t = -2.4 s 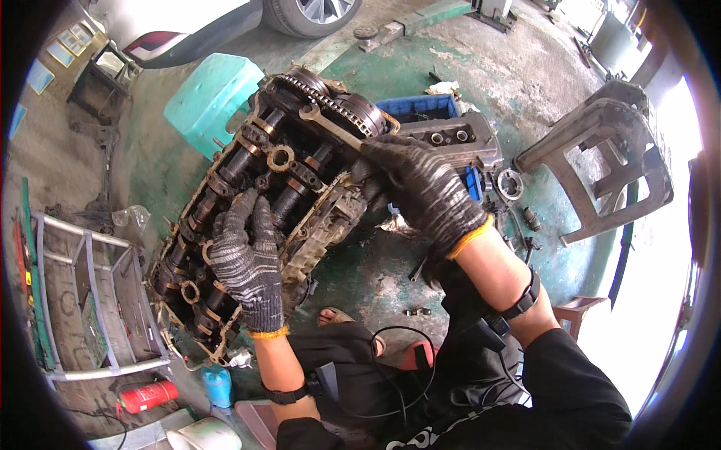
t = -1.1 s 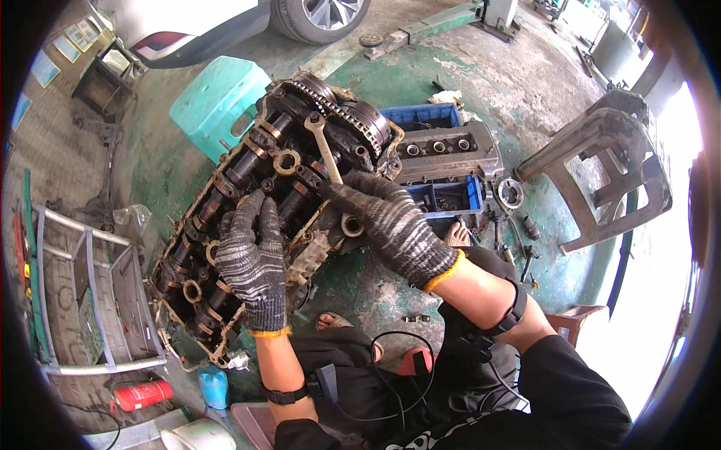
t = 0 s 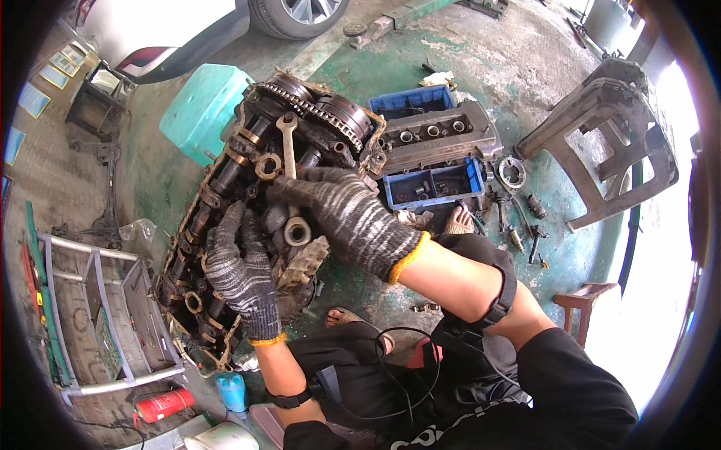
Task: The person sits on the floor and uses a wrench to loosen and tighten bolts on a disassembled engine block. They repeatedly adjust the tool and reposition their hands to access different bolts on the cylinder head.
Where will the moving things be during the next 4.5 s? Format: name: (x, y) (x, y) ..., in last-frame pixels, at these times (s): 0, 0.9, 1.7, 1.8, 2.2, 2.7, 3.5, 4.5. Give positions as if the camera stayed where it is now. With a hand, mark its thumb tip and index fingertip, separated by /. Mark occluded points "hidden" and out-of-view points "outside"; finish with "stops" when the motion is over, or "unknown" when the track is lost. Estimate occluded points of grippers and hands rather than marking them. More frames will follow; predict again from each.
metal combination wrench: (291, 174) (343, 154) (306, 174) (302, 172) (295, 171) (257, 178) (329, 161) (350, 153)
left hand: (248, 217)/(239, 202) (252, 212)/(241, 197) (250, 214)/(243, 199) (248, 215)/(239, 201) (301, 239)/(279, 205) (268, 227)/(249, 202) (376, 227)/(357, 189) (302, 188)/(280, 179)
right hand: (281, 189)/(277, 184) (341, 154)/(338, 155) (302, 178)/(299, 176) (299, 176)/(295, 173) (289, 172)/(284, 171) (275, 181)/(277, 182) (340, 179)/(341, 175) (381, 164)/(368, 165)

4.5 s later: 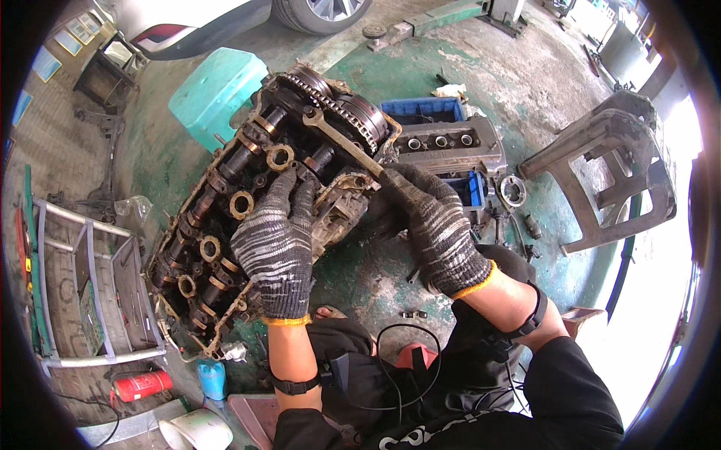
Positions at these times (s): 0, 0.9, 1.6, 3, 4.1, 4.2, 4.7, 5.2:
metal combination wrench: (360, 155) (362, 142) (354, 164) (315, 171) (356, 146) (362, 143) (364, 149) (347, 160)
left hand: (307, 185)/(287, 174) (304, 189)/(285, 176) (300, 188)/(285, 177) (294, 210)/(290, 184) (256, 203)/(247, 188) (258, 200)/(249, 185) stops
right hand: (390, 169)/(376, 170) (390, 143)/(377, 150) (383, 177)/(365, 168) (325, 211)/(297, 181) (372, 150)/(361, 161) (385, 148)/(375, 161) (386, 150)/(371, 157) (363, 168)/(349, 175)

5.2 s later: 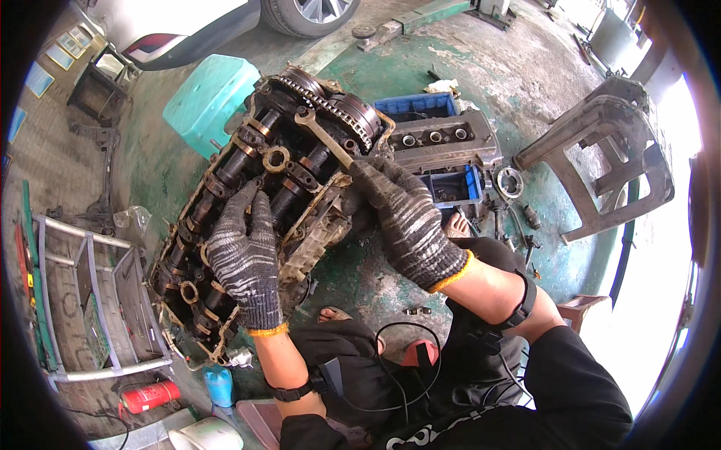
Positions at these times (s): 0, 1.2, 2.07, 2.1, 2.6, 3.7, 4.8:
metal combination wrench: (344, 157) (285, 161) (370, 138) (370, 139) (368, 148) (340, 160) (272, 167)
left hand: (260, 198)/(250, 184) (248, 214)/(238, 195) (241, 198)/(234, 182) (238, 199)/(231, 183) (268, 224)/(249, 209) (270, 223)/(247, 209) (251, 233)/(235, 215)
right hand: (360, 164)/(347, 172) (271, 197)/(266, 173) (402, 142)/(403, 164) (403, 139)/(402, 161) (394, 157)/(382, 167) (359, 179)/(348, 170) (275, 196)/(260, 178)

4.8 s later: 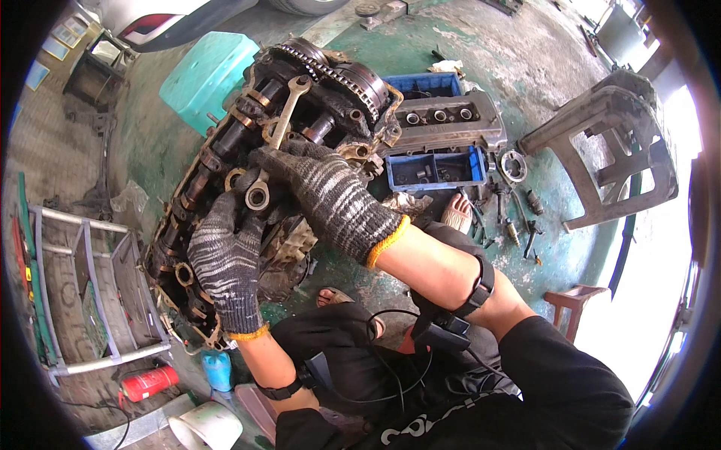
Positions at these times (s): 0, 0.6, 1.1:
metal combination wrench: (277, 137) (353, 115) (381, 99)
left hand: (253, 208)/(237, 189) (274, 196)/(251, 181) (273, 197)/(249, 182)
right hand: (280, 168)/(264, 150) (358, 118)/(344, 128) (409, 95)/(387, 88)

